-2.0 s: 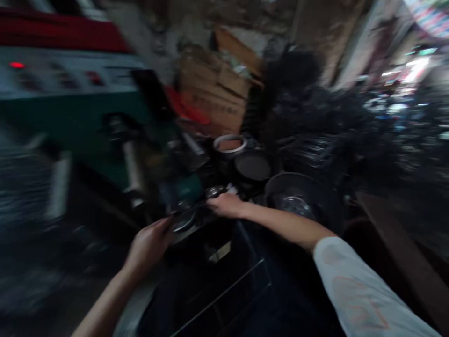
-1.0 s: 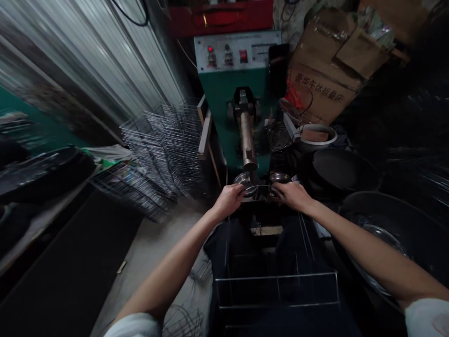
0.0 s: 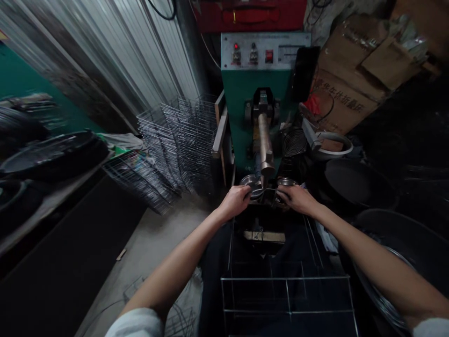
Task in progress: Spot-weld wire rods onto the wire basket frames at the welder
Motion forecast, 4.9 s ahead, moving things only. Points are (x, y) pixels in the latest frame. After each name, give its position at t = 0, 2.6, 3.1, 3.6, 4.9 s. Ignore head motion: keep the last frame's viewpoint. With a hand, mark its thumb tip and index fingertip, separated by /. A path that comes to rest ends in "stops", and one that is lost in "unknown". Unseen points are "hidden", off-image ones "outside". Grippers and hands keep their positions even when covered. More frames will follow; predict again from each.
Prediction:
wire basket frame: (282, 267) hidden hidden (256, 223) (235, 213)
short wire rod: hidden hidden hidden (335, 214) (265, 195)
right hand: (278, 193)/(278, 196) (380, 268)/(385, 268) (388, 266)/(394, 267) (335, 218)/(328, 211) (270, 199)/(262, 198)

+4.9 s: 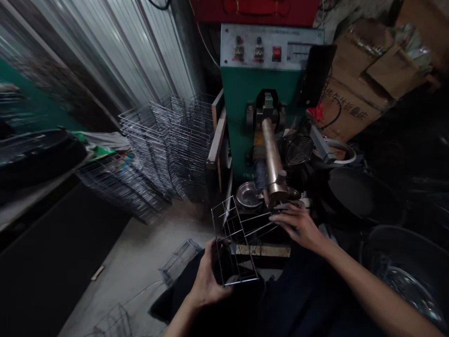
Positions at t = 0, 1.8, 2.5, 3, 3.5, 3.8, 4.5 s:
wire basket frame: (235, 239) hidden hidden hidden hidden (251, 243) (222, 230)
short wire rod: hidden hidden hidden (383, 257) (332, 266) (308, 282) (278, 225)

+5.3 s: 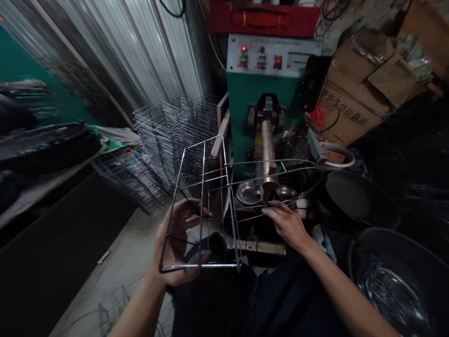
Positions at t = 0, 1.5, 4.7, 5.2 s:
wire basket frame: (205, 204) (207, 180) hidden hidden
wire basket frame: hidden hidden (152, 238) (237, 254)
short wire rod: (267, 208) (272, 195) hidden hidden
left hand: (209, 249)/(198, 203) (206, 217)/(199, 180) (171, 280)/(132, 249) (241, 281)/(226, 247)
right hand: (276, 217)/(261, 211) (277, 204)/(269, 199) unknown

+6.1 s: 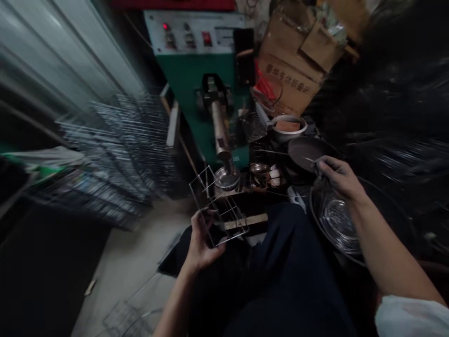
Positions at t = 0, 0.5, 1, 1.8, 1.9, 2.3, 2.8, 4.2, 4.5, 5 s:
wire basket frame: (219, 208) (216, 205) (221, 197) (221, 188) (220, 187) (222, 186) (222, 183) (217, 186) (224, 197) (223, 198)
long bent wire rod: (291, 156) (253, 188) (246, 184) (241, 178) (241, 178) (242, 175) (244, 174) (244, 181) (252, 181) (247, 184)
long bent wire rod: hidden hidden hidden hidden hidden hidden hidden (357, 213) (328, 184) (245, 176)
left hand: (225, 237)/(207, 210) (220, 237)/(202, 206) (222, 224)/(208, 196) (220, 215)/(207, 187) (219, 215)/(207, 187) (221, 209)/(210, 182) (220, 203)/(210, 179) (228, 203)/(214, 187) (227, 216)/(215, 195) (224, 222)/(211, 195)
right hand: (314, 163)/(311, 168) (269, 171)/(283, 180) (259, 169)/(271, 175) (252, 165)/(262, 171) (252, 165)/(262, 170) (251, 162)/(263, 168) (252, 162)/(262, 167) (363, 206)/(363, 210) (346, 173)/(348, 171) (260, 161)/(270, 168)

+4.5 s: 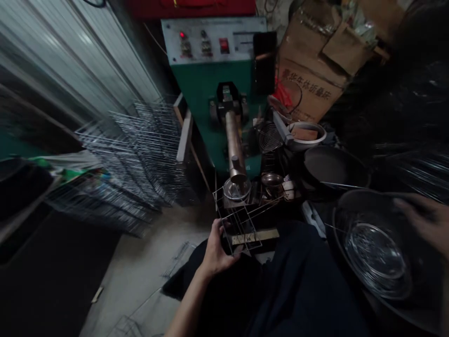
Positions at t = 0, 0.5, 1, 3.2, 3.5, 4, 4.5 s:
wire basket frame: (237, 220) (236, 222) (236, 222) (229, 252) (239, 234) (240, 224) (239, 215)
long bent wire rod: (365, 212) (262, 197) (260, 197) (260, 224) (259, 211) (255, 198) (254, 193)
left hand: (240, 244)/(227, 218) (237, 251)/(223, 219) (237, 247)/(223, 217) (234, 299)/(211, 236) (238, 273)/(219, 226) (238, 253)/(219, 212) (238, 244)/(221, 205)
right hand: (393, 202)/(393, 199) (281, 182)/(292, 189) (272, 185)/(280, 190) unknown

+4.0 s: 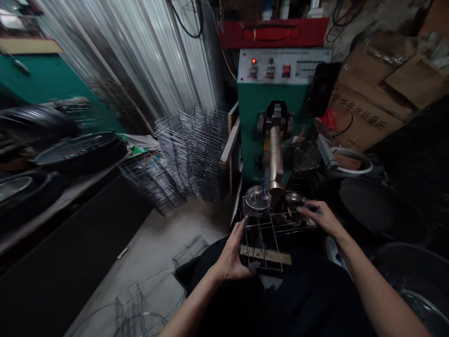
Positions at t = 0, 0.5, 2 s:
wire basket frame: (263, 236) (263, 227) (260, 221)
left hand: (255, 266)/(247, 217) (256, 256)/(249, 212) (256, 248)/(248, 210)
right hand: (297, 208)/(308, 217) (295, 204)/(304, 213) (291, 207)/(296, 212)

